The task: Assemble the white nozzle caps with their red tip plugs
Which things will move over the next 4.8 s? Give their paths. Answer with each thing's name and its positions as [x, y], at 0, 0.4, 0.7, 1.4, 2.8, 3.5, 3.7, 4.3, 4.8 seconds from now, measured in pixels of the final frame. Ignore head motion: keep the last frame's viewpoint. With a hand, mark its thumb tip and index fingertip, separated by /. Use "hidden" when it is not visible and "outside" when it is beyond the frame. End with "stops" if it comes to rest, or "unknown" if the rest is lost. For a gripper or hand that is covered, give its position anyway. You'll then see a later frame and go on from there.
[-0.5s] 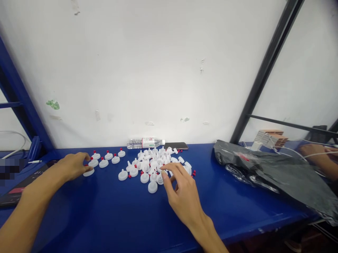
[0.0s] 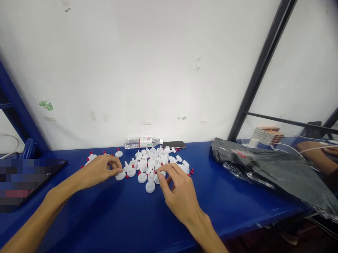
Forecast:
white nozzle cap: [120, 176] [150, 183] [154, 176] [153, 177] [147, 188] [145, 189] [144, 191] [99, 173] hidden
small red tip plug: [127, 176] [127, 176] [127, 176] [127, 176] [138, 179] [138, 184] [142, 182] hidden hidden
left hand: [126, 171]/[120, 175] [145, 178]/[143, 178] [133, 169]/[129, 174] [135, 168]/[130, 173] [138, 178]/[142, 184] [139, 179]/[145, 185] unknown
right hand: [159, 175]/[155, 175] [146, 192]/[144, 176] [152, 184]/[151, 169] [152, 185]/[151, 171] [145, 198]/[144, 178] [146, 198]/[142, 179] [145, 200]/[141, 180] [153, 190]/[141, 176] [152, 191]/[147, 183]

